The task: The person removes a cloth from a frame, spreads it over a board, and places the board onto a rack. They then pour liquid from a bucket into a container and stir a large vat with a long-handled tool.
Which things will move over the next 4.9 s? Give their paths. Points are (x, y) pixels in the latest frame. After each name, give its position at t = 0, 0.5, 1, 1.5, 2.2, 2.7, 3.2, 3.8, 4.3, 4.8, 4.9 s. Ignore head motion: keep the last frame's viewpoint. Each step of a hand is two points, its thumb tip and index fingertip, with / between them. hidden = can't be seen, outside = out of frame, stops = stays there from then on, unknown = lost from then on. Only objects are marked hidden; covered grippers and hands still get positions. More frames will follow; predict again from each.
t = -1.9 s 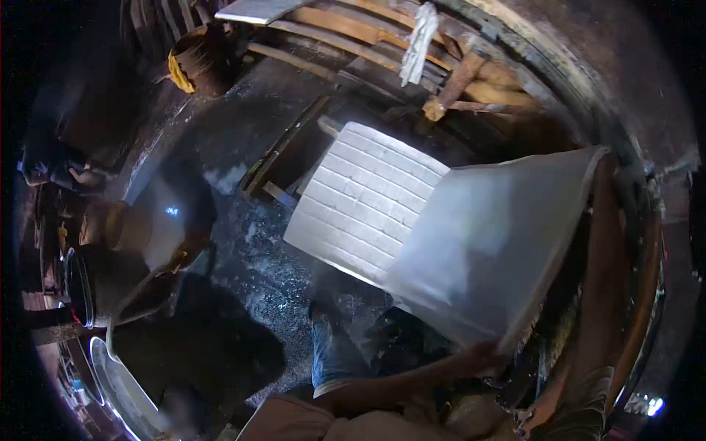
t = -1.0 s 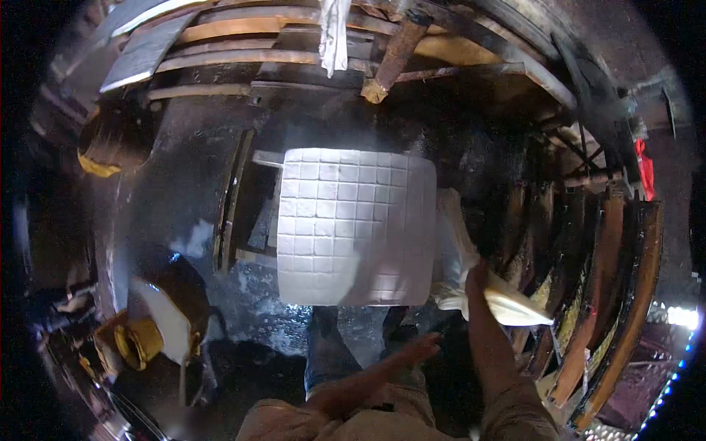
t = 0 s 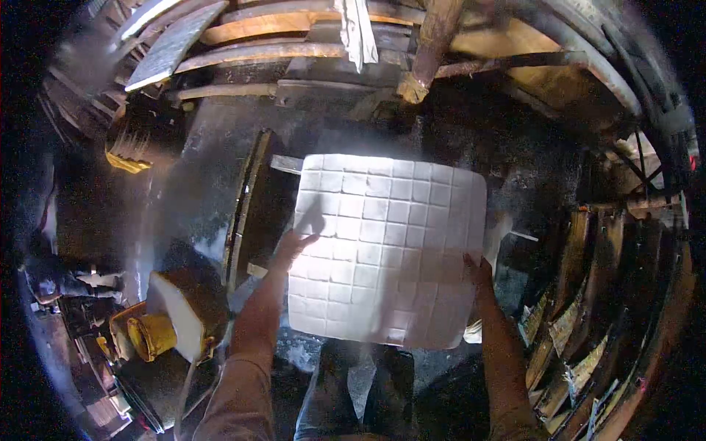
board with white grid-patterned tofu slab: (386, 248) (381, 286) (181, 286) (44, 203) hidden outside outside outside outside outside outside
left hand: (320, 236)/(308, 221) (294, 285)/(281, 255) (120, 264)/(130, 233) (33, 202)/(38, 193) unknown
right hand: (466, 253)/(468, 249) (491, 296)/(494, 281) (302, 330)/(347, 328) (42, 152)/(59, 135) unknown

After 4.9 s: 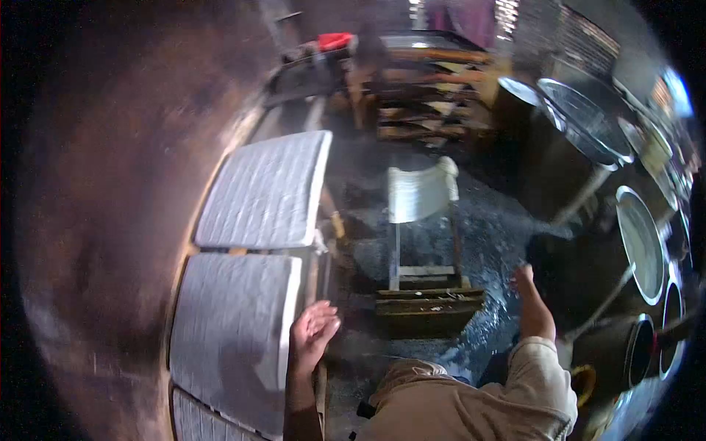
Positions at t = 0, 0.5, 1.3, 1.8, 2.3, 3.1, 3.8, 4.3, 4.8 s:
yellow bucket with red handle: (580, 385) (580, 385) (580, 385) (580, 385) (571, 393) (565, 395) (546, 389) (558, 388) (605, 388)
left hand: (337, 320)/(327, 301) (426, 349)/(425, 350) (592, 278)/(590, 277) (601, 321)/(600, 322) (576, 385)/(578, 384) (560, 384)/(561, 386) (549, 371)/(553, 368) (551, 390)/(552, 391) (601, 395)/(601, 393)
right hand: (515, 261)/(512, 264) (551, 342)/(551, 338) (556, 394)/(554, 393) (558, 387)/(549, 388) (549, 408)/(547, 410) (552, 409)/(553, 420) (528, 400)/(521, 411) (516, 395)/(512, 399) (531, 403)/(529, 400)

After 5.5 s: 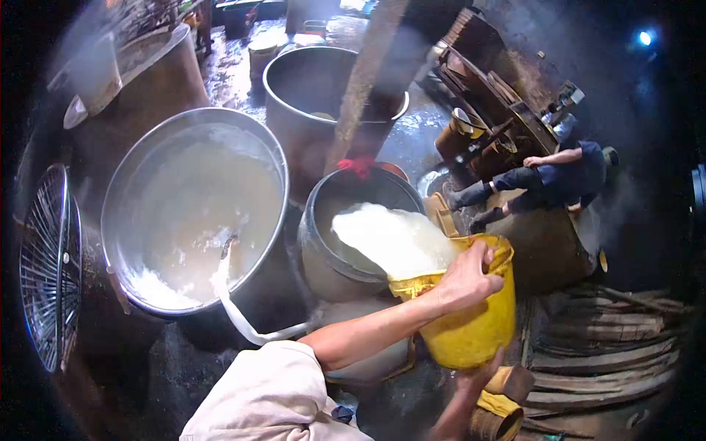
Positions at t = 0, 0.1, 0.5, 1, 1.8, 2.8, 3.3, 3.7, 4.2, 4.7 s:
yellow bucket with red handle: (460, 303) (466, 286) (462, 233) (419, 347) (369, 340) (393, 348) (443, 356) (457, 319) (442, 208) (444, 335)
left hand: (491, 276)/(481, 262) (470, 248)/(456, 234) (384, 221)/(367, 228) (428, 342)/(410, 337) (337, 332)/(341, 337) (404, 358)/(400, 359) (504, 353)/(494, 357) (507, 280)/(495, 269) (340, 198)/(346, 194) (460, 344)/(461, 334)
right hand: (502, 348)/(493, 331) (514, 327)/(507, 314) (484, 300)/(535, 259) (437, 378)/(437, 373) (380, 346)/(395, 343) (401, 407)/(405, 403) (433, 385)/(422, 371) (500, 360)/(489, 341) (480, 262)/(521, 204) (448, 378)/(451, 367)

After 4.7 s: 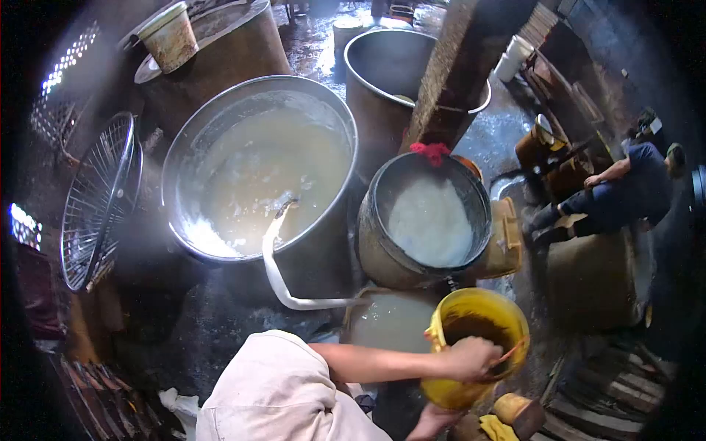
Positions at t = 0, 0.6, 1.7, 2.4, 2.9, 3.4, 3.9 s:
yellow bucket with red handle: (474, 347) (432, 363) (399, 334) (404, 347) (475, 357) (513, 302) (559, 200)
left hand: (486, 361)/(491, 351) (444, 377)/(437, 369) (378, 324)/(375, 328) (416, 368)/(411, 363) (548, 374)/(529, 370) (539, 236)/(524, 227) (459, 201)/(456, 196)
right hand: (463, 393)/(471, 383) (448, 400)/(446, 398) (411, 345)/(419, 346) (406, 383)/(402, 378) (454, 391)/(444, 368) (572, 349)/(572, 339) (609, 327)/(650, 305)

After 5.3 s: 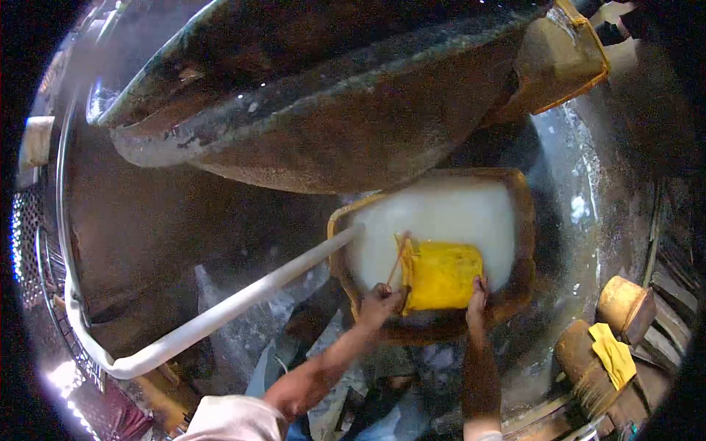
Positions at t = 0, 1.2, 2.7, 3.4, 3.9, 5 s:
yellow bucket with red handle: (440, 276) hidden (472, 275) (427, 267) (397, 347) hidden

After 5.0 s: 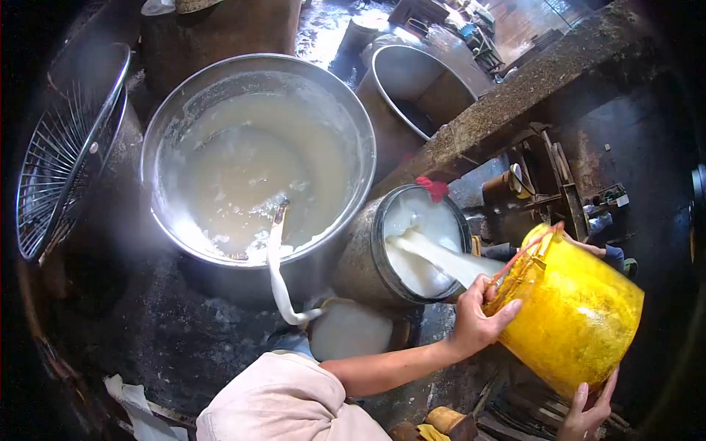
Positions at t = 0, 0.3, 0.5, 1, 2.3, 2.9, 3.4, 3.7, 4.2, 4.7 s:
yellow bucket with red handle: (568, 312) (526, 338) (428, 359) (378, 345) (369, 356) (473, 372) (586, 311) (562, 330) (396, 357) (361, 350)
left hand: (514, 304)/(501, 292) (505, 352)/(495, 340) (442, 366)/(435, 357) (356, 339)/(354, 343) (403, 387)/(395, 382) (516, 370)/(515, 352) (536, 320)/(516, 312) (527, 352)/(517, 336) (383, 348)/(376, 344) (338, 345)/(333, 347)
right hand: (583, 380)/(610, 362) (508, 409)/(522, 400) (425, 403)/(426, 397) (391, 352)/(401, 350) (376, 378)/(369, 370) (485, 414)/(484, 407) (605, 380)/(632, 356) (546, 404)/(568, 399) (404, 371)/(412, 371) (376, 354)/(388, 354)

